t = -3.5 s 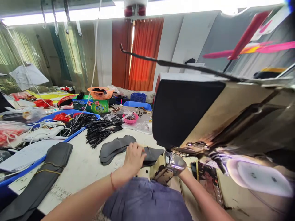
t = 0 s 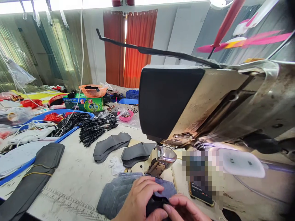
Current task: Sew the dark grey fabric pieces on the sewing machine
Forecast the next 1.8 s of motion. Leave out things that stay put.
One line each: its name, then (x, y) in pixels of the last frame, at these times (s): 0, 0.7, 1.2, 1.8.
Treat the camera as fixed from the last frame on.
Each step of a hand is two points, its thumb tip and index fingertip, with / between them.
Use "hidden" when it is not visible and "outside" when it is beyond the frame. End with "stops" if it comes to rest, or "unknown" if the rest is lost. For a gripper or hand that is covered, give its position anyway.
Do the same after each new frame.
dark grey fabric piece: (157, 204) (147, 182) (151, 164) (151, 163)
left hand: (165, 215)/(164, 191) (162, 174)/(161, 171) (161, 153)/(163, 151) (161, 153)/(162, 151)

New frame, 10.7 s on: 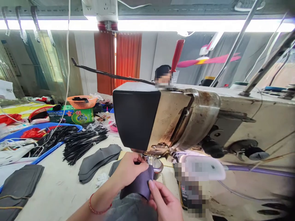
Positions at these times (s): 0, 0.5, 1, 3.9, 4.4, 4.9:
dark grey fabric piece: (139, 184) (137, 177) (137, 175) hidden hidden hidden
left hand: (147, 164)/(148, 168) (146, 160)/(150, 158) (146, 160)/(151, 156) (116, 154)/(115, 151) (113, 152)/(112, 149) (125, 163)/(122, 160)

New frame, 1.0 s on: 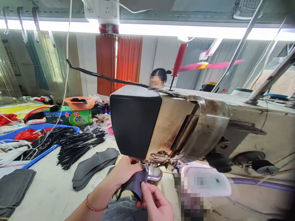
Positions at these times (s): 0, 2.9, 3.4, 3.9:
left hand: (144, 167)/(150, 162) (113, 160)/(112, 157) (109, 157)/(109, 155) (122, 170)/(119, 167)
right hand: (142, 183)/(139, 189) outside unknown

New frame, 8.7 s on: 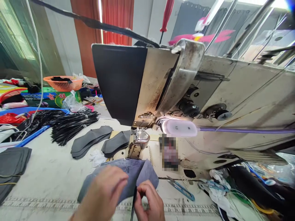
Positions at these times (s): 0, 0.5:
left hand: (127, 186)/(130, 187) (125, 190)/(131, 194)

